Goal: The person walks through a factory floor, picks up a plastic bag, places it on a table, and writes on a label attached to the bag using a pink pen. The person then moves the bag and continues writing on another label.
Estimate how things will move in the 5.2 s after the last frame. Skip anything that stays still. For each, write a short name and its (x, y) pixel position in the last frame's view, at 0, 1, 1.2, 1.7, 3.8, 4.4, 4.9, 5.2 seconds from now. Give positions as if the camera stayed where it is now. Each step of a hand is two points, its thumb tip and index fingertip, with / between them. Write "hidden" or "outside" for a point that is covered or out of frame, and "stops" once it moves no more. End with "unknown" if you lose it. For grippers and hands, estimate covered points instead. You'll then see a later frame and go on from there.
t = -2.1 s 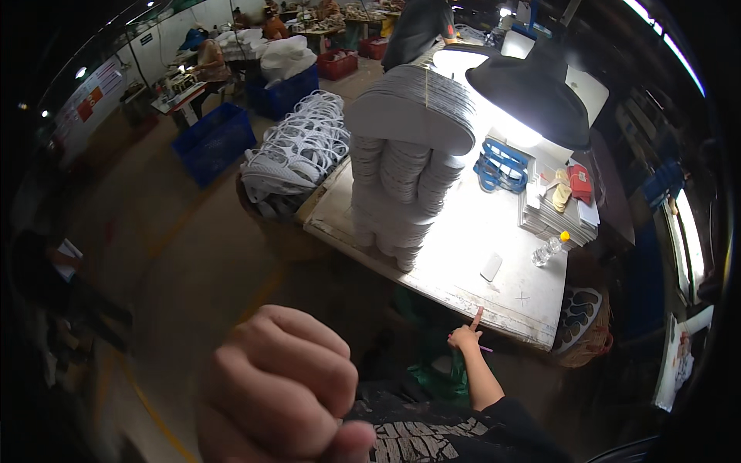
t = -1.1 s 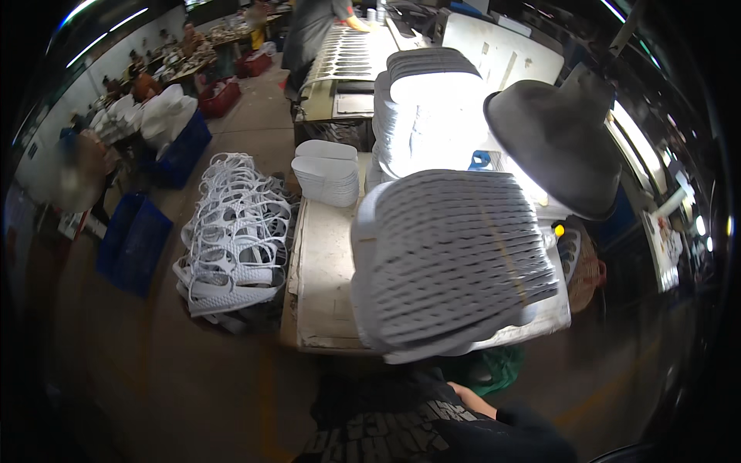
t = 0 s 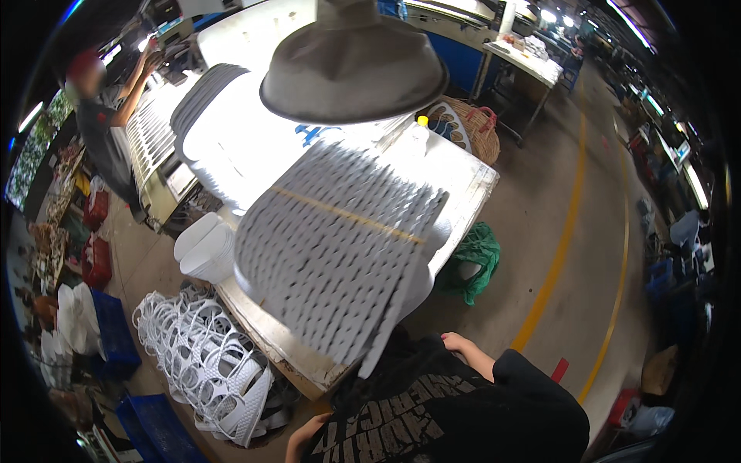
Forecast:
left hand: (337, 422)/(339, 417) (339, 378)/(335, 376) (339, 374)/(335, 372) (343, 360)/(338, 359) (345, 396)/(342, 401) (339, 371)/(339, 376) stops
right hand: (436, 345)/(437, 344) (439, 349)/(439, 352) (436, 346)/(435, 348) (434, 346)/(435, 346) (434, 327)/(433, 328) (420, 315)/(416, 305) (427, 321)/(420, 306) (422, 319)/(415, 301)

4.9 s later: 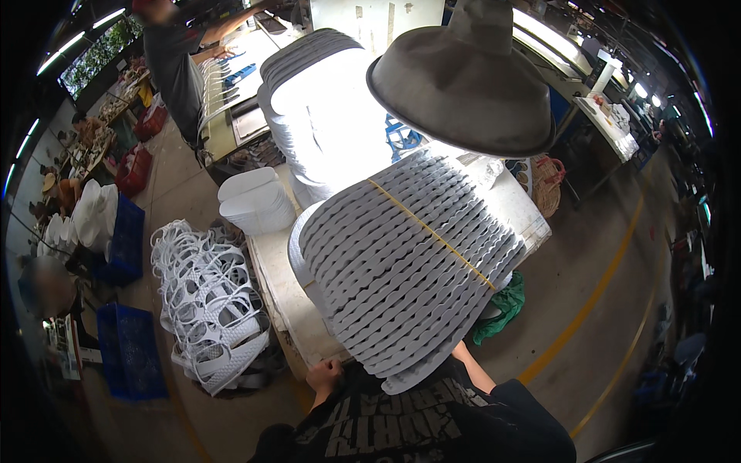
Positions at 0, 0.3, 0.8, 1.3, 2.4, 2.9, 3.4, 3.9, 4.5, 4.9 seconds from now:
pink pen: hidden hidden hidden hidden hidden (560, 449) outside hidden hidden hidden
left hand: (334, 360)/(333, 363) (336, 360)/(334, 365) (329, 357)/(329, 366) (354, 388)/(350, 392) (548, 350)/(548, 354) (596, 347)/(594, 350) (609, 391)/(608, 393) (605, 387)/(602, 388) (624, 398)/(622, 396) (638, 390)/(636, 389)
right hand: (433, 344)/(432, 327) (429, 341)/(430, 321) (416, 335)/(420, 312) (432, 414)/(431, 416) (522, 431)/(504, 433) (566, 441)/(564, 439) outside (558, 452)/(553, 451) (582, 455)/(578, 456) (620, 434)/(617, 436)

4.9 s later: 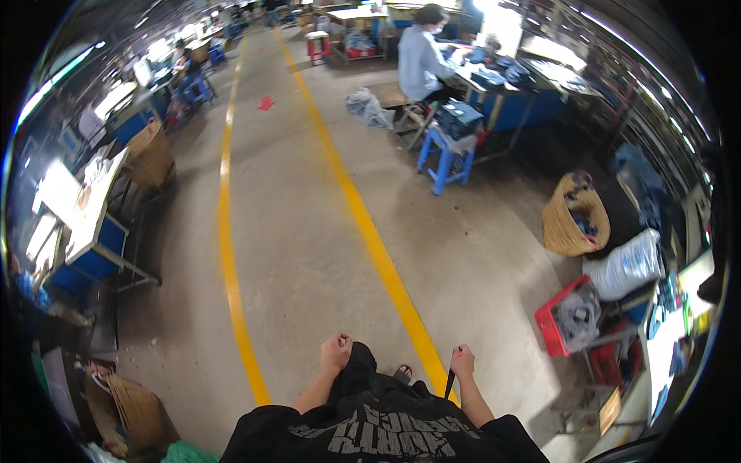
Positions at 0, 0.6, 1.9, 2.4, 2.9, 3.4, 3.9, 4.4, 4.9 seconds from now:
pink pen: hidden hidden hidden hidden hidden hidden (130, 183) (118, 222) (89, 271)
left hand: (346, 341)/(343, 341) (306, 245)/(306, 249) (230, 135)/(232, 138) (223, 121)/(226, 123) (188, 139)/(190, 141) (174, 165)/(175, 165) (174, 179)/(174, 180) (135, 227)/(136, 227) (116, 261)/(117, 262)
right hand: (455, 350)/(456, 352) (391, 242)/(395, 243) (293, 121)/(296, 122) (264, 89)/(267, 90) (221, 108)/(224, 108) (180, 138)/(183, 138) (131, 184)/(131, 184) (118, 222)/(119, 224) (88, 272)/(91, 273)

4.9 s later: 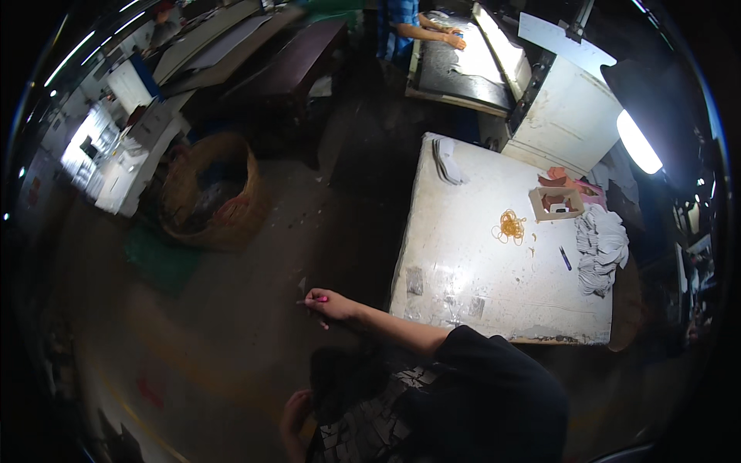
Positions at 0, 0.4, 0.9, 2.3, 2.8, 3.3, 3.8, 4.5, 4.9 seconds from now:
pink pen: (316, 300) (354, 224) (436, 204) (363, 132) (242, 192) (221, 239) (155, 266) (114, 286) (93, 285)
left hand: (304, 394)/(310, 390) (247, 306)/(249, 306) (297, 207)/(301, 209) (279, 206)/(280, 202) (211, 264)/(215, 258) (185, 308)/(188, 306) (195, 341)/(201, 339) (113, 353)/(116, 353) (112, 343)/(116, 344)
right hand: (307, 303)/(309, 308) (348, 219)/(344, 228) (437, 192)/(424, 198) (373, 126)/(361, 136) (236, 187)/(240, 197) (221, 242)/(228, 242) (158, 263)/(162, 261) (114, 288)/(118, 288) (93, 286)/(96, 286)

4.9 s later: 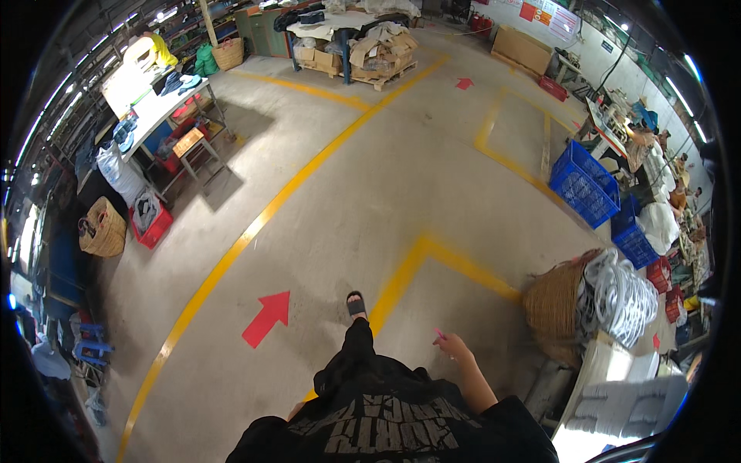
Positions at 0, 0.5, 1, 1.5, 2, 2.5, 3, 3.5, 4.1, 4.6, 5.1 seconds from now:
pink pen: (440, 336) (448, 282) (466, 149) (460, 125) (472, 91) (462, 67) (469, 61) (460, 41) (460, 38) (454, 24) (455, 19)
left hand: (315, 396)/(316, 398) (335, 195)/(338, 198) (369, 168)/(369, 175) (386, 93)/(385, 96) (409, 73)/(408, 77) (411, 55)/(410, 57) (422, 44)/(422, 46) (424, 38)/(424, 40) (426, 26)/(425, 28) (427, 22)/(426, 24) (429, 13)/(428, 14)
right hand: (436, 343)/(435, 346) (441, 284)/(440, 291) (464, 149)/(464, 154) (456, 123)/(456, 128) (467, 90)/(469, 93) (459, 66)/(459, 69) (466, 60)/(465, 62) (458, 40)/(457, 42) (458, 37)/(458, 39) (452, 24)/(452, 25) (455, 22)/(455, 24)

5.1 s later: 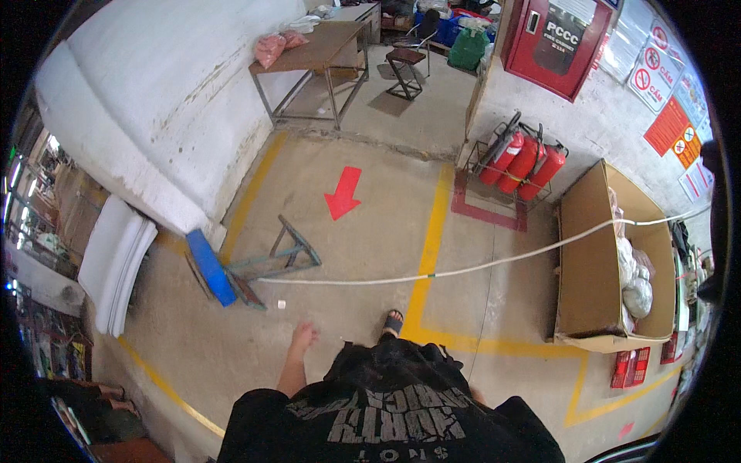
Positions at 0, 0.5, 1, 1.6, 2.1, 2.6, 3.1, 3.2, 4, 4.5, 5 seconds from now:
pink pen: (454, 322) (441, 196) (445, 189) (469, 87) (482, 73) (499, 76) (497, 107) (486, 102) (478, 59) (397, 5) (430, 49)
clear plastic bag with white label: hidden hidden (502, 64) (502, 64) (502, 64) (505, 67) (523, 112) (526, 113) (493, 50) (443, 12) (433, 51)
left hand: (312, 326)/(314, 325) (322, 261)/(322, 267) (346, 99)/(347, 101) (376, 96)/(375, 100) (424, 49)/(423, 53) (439, 56)/(437, 60) (480, 63)/(483, 65) (488, 67)/(492, 69) (463, 39)/(463, 41) (470, 28)/(471, 28) (448, 57)/(447, 62)
right hand: (454, 378)/(453, 380) (438, 198)/(436, 205) (437, 187)/(436, 191) (465, 86)/(466, 91) (479, 71)/(482, 74) (489, 72)/(492, 66) (495, 104)/(496, 110) (483, 99)/(485, 105) (475, 56)/(477, 61) (405, 11)/(400, 8) (434, 47)/(435, 52)

